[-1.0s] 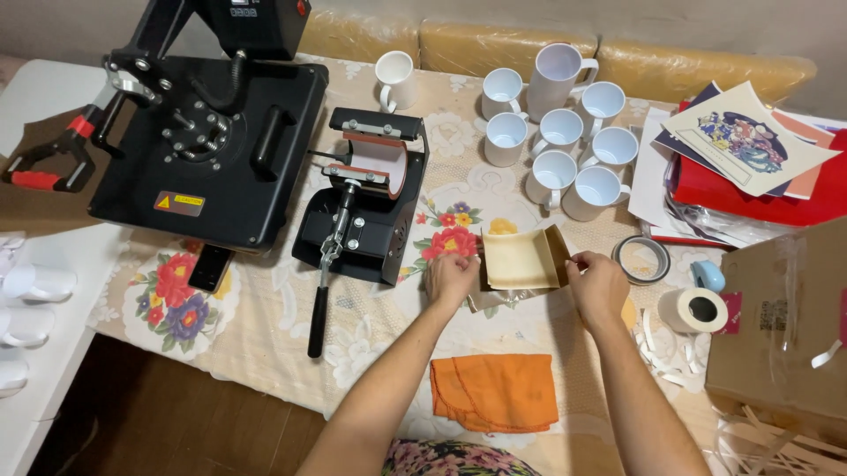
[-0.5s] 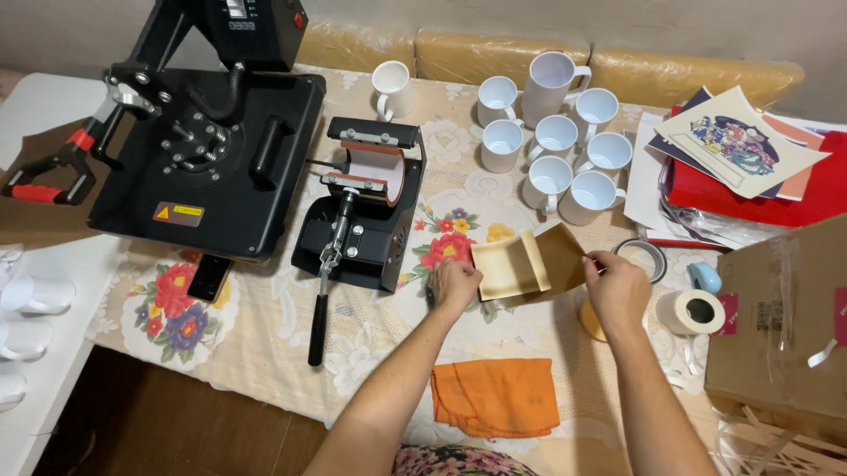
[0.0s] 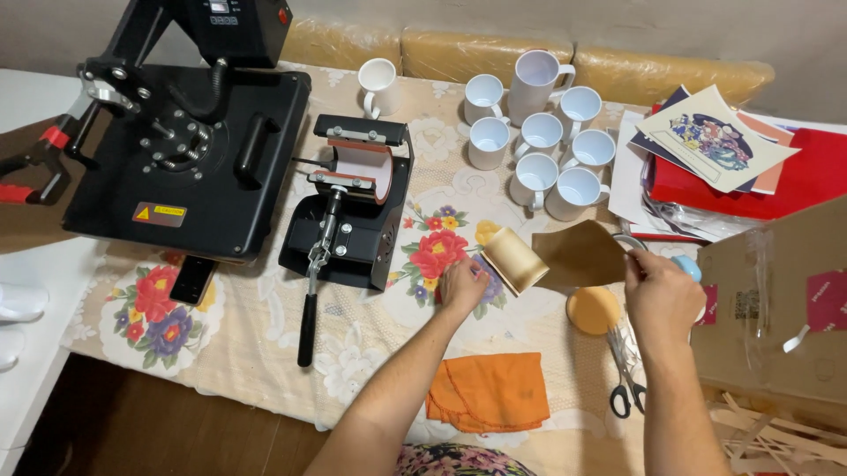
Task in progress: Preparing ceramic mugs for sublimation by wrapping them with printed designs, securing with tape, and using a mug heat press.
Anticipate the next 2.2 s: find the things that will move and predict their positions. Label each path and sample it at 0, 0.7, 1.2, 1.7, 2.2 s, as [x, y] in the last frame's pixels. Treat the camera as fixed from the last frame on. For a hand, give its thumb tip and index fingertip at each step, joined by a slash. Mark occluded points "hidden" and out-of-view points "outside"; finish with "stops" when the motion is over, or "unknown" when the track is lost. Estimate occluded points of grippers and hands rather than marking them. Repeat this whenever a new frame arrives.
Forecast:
brown Teflon sheet: [578, 255] [758, 300] [715, 295] [530, 257] [482, 275]
curled cream protective paper: [513, 260] [534, 252] [558, 241] [504, 274] [460, 301]
left hand: [484, 275]/[480, 272] [514, 275]/[525, 265] [544, 246]/[532, 278] [492, 270]/[488, 268] [426, 274]/[430, 276]
right hand: [634, 257]/[632, 259] outside [830, 368]/[835, 371] [604, 281]/[603, 278] [534, 284]/[537, 282]

